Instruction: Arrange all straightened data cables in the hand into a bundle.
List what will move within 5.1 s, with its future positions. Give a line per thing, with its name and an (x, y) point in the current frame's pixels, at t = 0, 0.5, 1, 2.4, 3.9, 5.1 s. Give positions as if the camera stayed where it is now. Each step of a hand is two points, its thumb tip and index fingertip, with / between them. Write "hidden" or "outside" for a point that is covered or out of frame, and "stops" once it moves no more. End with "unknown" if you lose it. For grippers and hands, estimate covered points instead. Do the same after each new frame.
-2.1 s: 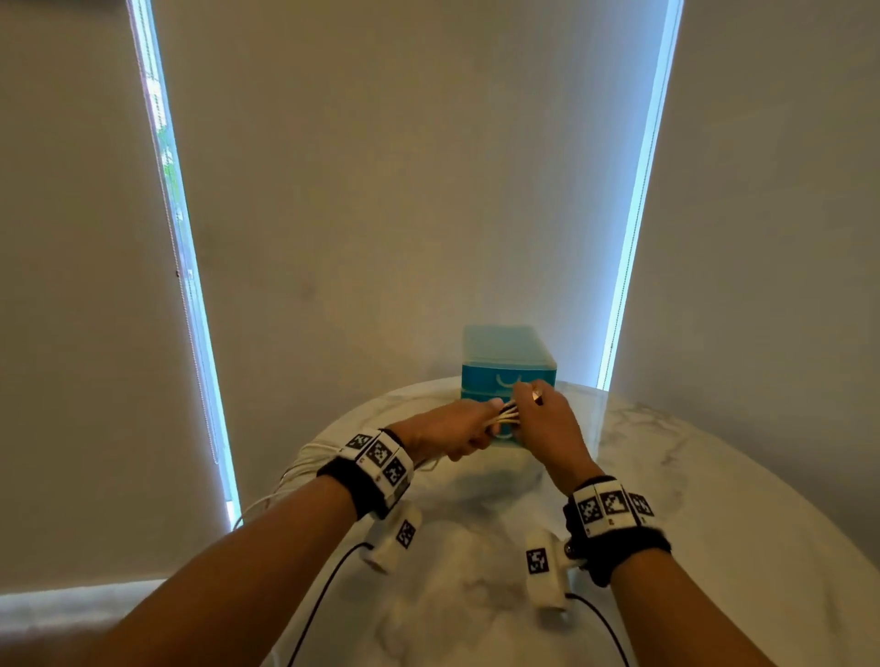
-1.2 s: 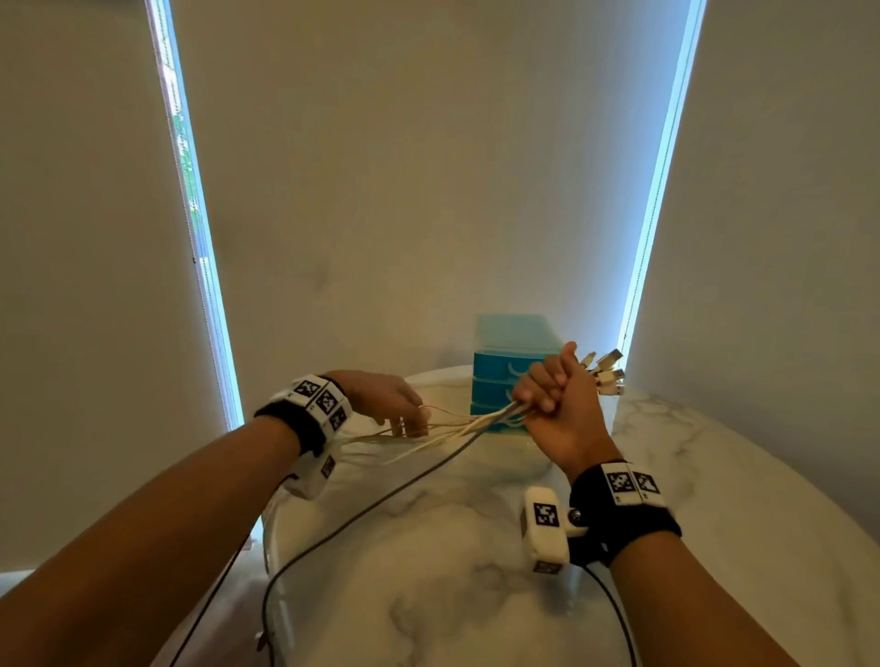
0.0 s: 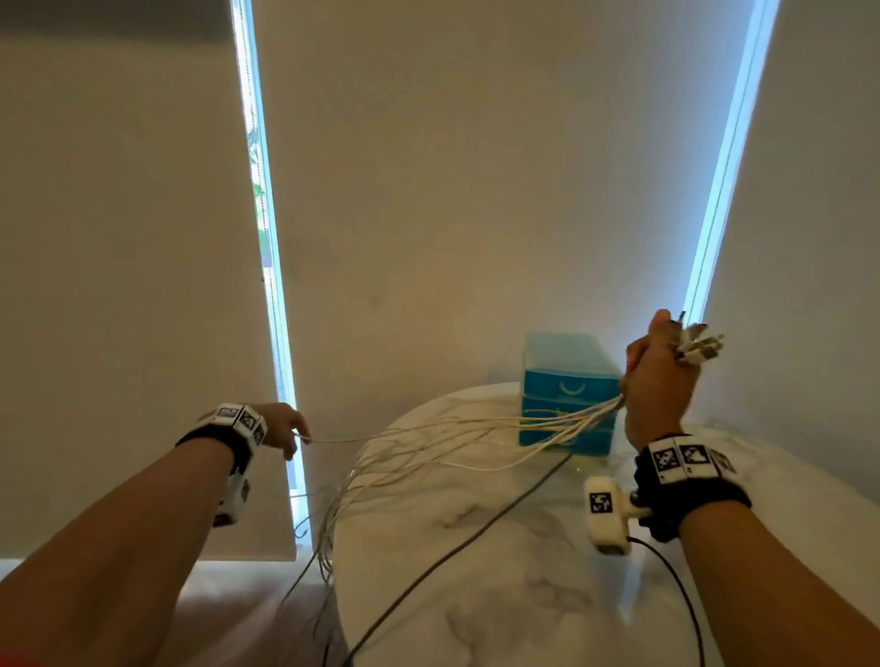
bundle of white and grey data cables: (557, 428) (536, 431) (548, 399) (637, 473) (592, 477) (587, 412)
left hand: (287, 457)/(304, 439) (422, 395)/(434, 370) (459, 448)/(426, 462) (649, 427)/(648, 481) (610, 430)/(564, 459) (577, 389)/(563, 436)
right hand: (670, 314)/(629, 359) (586, 317)/(569, 360) (676, 293)/(669, 332) (670, 420)/(641, 442) (612, 415)/(580, 483) (645, 411)/(606, 406)

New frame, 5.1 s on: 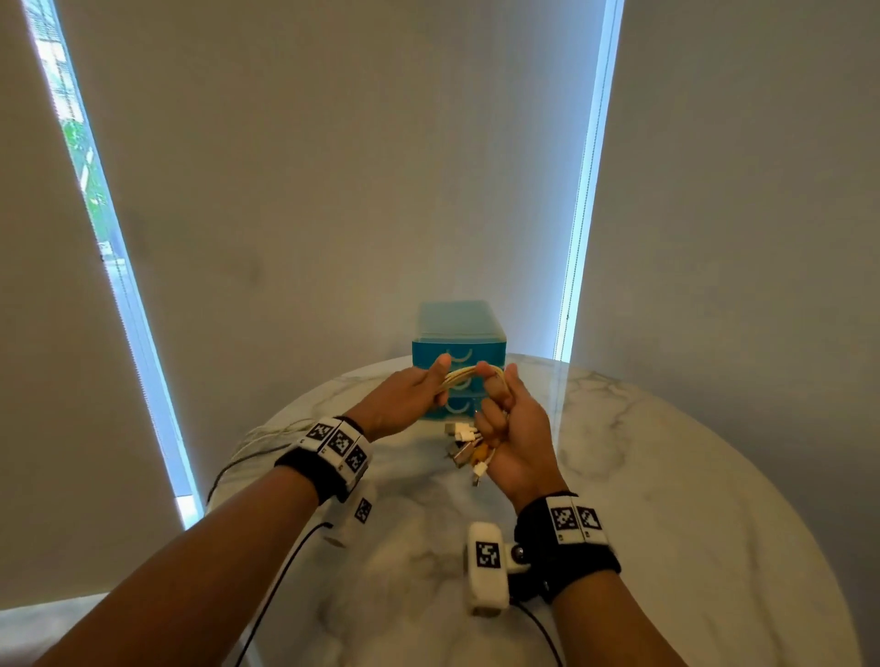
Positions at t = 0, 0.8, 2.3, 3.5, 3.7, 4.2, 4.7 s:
bundle of white and grey data cables: (462, 377) (524, 410) (515, 407) (507, 448) (523, 431) (516, 442) (526, 440)
left hand: (451, 355)/(441, 404) (508, 410)/(501, 427) (528, 370)/(528, 371) (483, 469)/(463, 471) (494, 442)/(474, 442) (504, 466)/(487, 454) (466, 424)/(450, 450)
right hand: (514, 369)/(479, 369) (514, 378)/(485, 398) (462, 409)/(461, 432) (530, 394)/(530, 426) (525, 381)/(514, 419) (539, 386)/(534, 423) (580, 373)/(554, 401)

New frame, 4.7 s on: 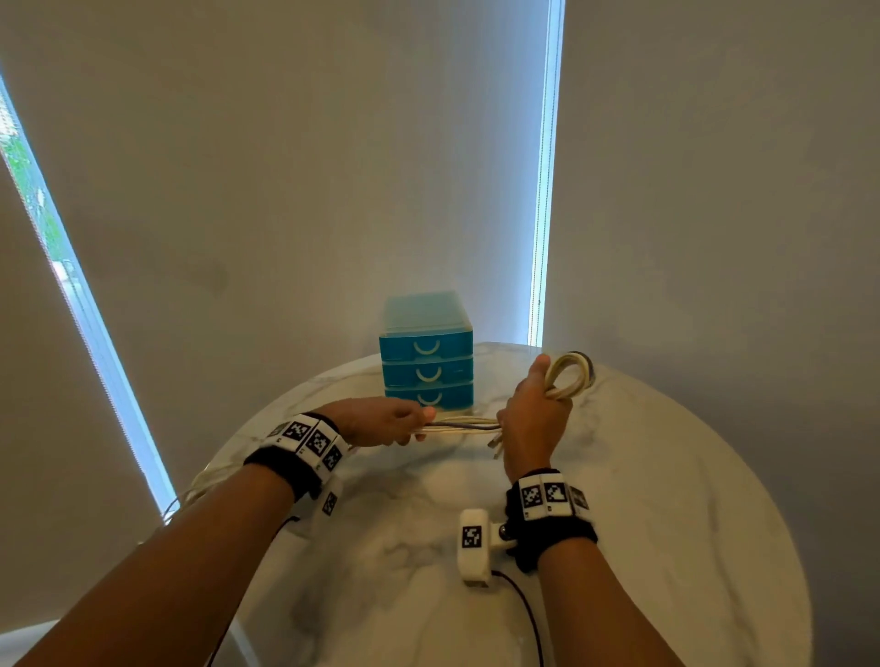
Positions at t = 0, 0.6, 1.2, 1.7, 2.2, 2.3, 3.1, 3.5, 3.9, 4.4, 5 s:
bundle of white and grey data cables: (492, 425) (481, 431) (482, 434) (465, 426) (427, 438) (416, 446) (430, 424) (436, 408) (445, 394) stops
left hand: (433, 414)/(419, 442) (481, 464)/(475, 463) (404, 442)/(399, 459) (396, 388)/(379, 409) (450, 354)/(429, 389) (448, 357)/(419, 391) (448, 393)/(446, 384) (453, 363)/(432, 374) (462, 373)/(459, 374) (452, 385)/(464, 383) (460, 362)/(457, 353)
right hand: (540, 355)/(517, 385) (522, 351)/(505, 388) (526, 356)/(504, 389) (480, 356)/(459, 395) (436, 356)/(393, 406) (388, 387)/(392, 424) (409, 442)/(416, 441) (404, 393)/(394, 394) (393, 399)/(417, 428) (397, 404)/(396, 424) (412, 390)/(425, 388)

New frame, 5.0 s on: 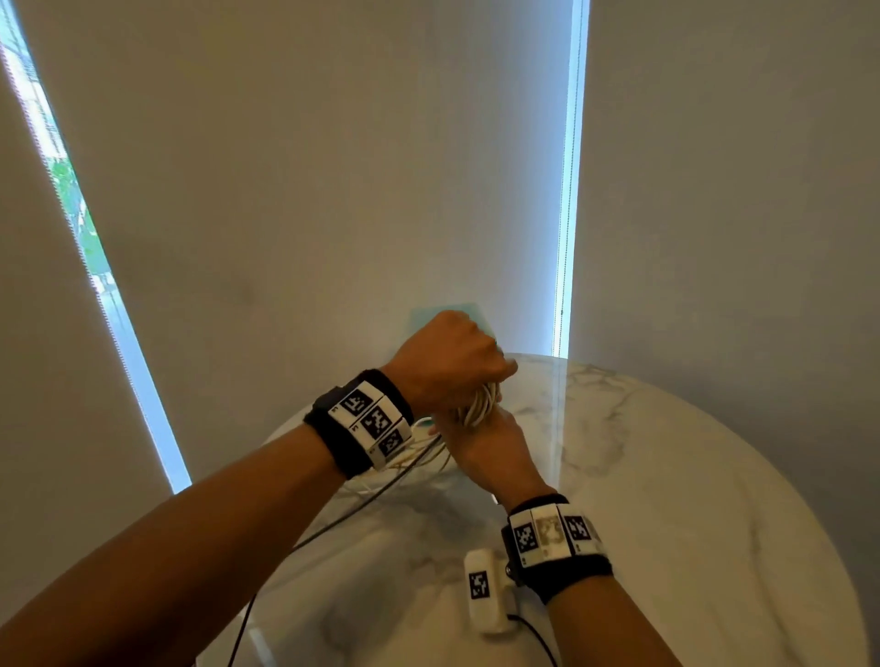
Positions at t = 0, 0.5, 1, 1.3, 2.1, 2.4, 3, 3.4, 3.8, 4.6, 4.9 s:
bundle of white and grey data cables: (476, 407) (505, 409) (536, 411) (551, 418) (576, 417) (575, 417) (575, 420) (539, 406) (566, 398) (565, 396) (574, 405)
left hand: (486, 376)/(484, 367) (469, 426)/(462, 417) (456, 358)/(458, 378) (482, 377)/(420, 382) (441, 371)/(402, 378) (421, 368)/(372, 383) (380, 437)/(360, 412) (537, 402)/(508, 354) (501, 429)/(506, 447) (390, 312)/(402, 340) (449, 380)/(406, 414)
right hand: (438, 403)/(451, 401) (513, 389)/(496, 410) (547, 367)/(533, 388) (582, 369)/(582, 398) (618, 385)/(616, 405) (616, 383)/(613, 405) (617, 387)/(613, 406) (541, 355)/(533, 386) (582, 352)/(573, 376) (608, 366)/(598, 382) (625, 371)/(622, 389)

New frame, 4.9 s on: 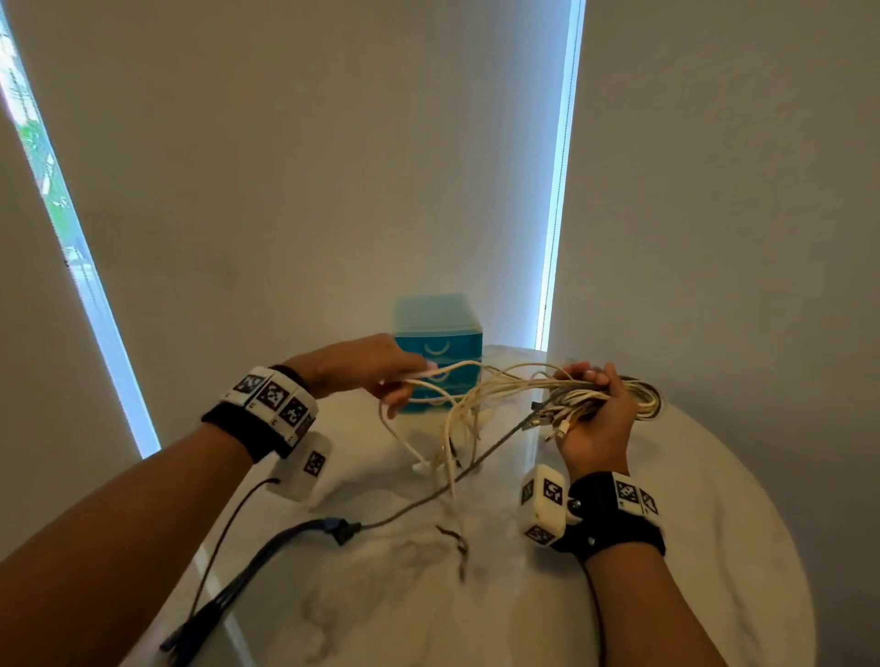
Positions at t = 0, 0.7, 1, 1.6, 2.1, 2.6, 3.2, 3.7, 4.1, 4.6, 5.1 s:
bundle of white and grey data cables: (557, 395) (556, 391) (567, 390) (537, 383) (554, 380) (565, 380) (511, 385) (532, 378) (529, 393) (548, 396) (465, 412)
left hand: (437, 366)/(393, 398) (377, 433)/(427, 377) (345, 392)/(370, 401) (526, 442)/(522, 410) (493, 408)/(503, 401) (493, 353)/(509, 402) (501, 358)/(506, 382) (494, 357)/(474, 406) (483, 377)/(468, 427) (502, 443)/(483, 435) (473, 383)/(471, 369)
right hand: (606, 364)/(603, 381) (591, 346)/(583, 368) (616, 351)/(610, 373) (566, 327)/(552, 357) (585, 332)/(573, 357) (601, 338)/(586, 359) (515, 340)/(488, 360) (552, 338)/(535, 355) (561, 342)/(548, 364) (528, 344)/(529, 380) (468, 351)/(438, 406)

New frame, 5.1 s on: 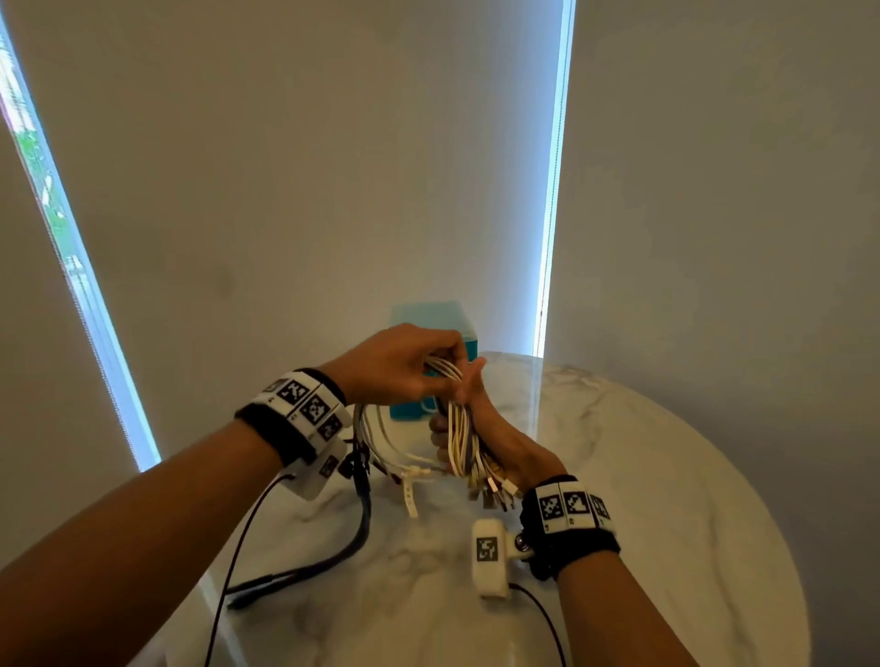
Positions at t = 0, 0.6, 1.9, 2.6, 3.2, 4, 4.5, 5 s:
bundle of white and grey data cables: (458, 419) (457, 416) (453, 406) (498, 413) (497, 424) (477, 424) (462, 422) (521, 399)
left hand: (466, 391)/(464, 377) (446, 416)/(477, 388) (432, 387)/(433, 386) (476, 346)/(475, 372) (487, 393)/(480, 423) (499, 378)/(522, 353) (489, 356)/(476, 346) (527, 394)/(520, 384)
right hand: (460, 359)/(432, 414) (447, 458)/(454, 449) (436, 394)/(428, 444) (518, 358)/(483, 404) (485, 363)/(459, 397) (464, 393)/(465, 402) (423, 405)/(438, 387) (501, 375)/(488, 377)

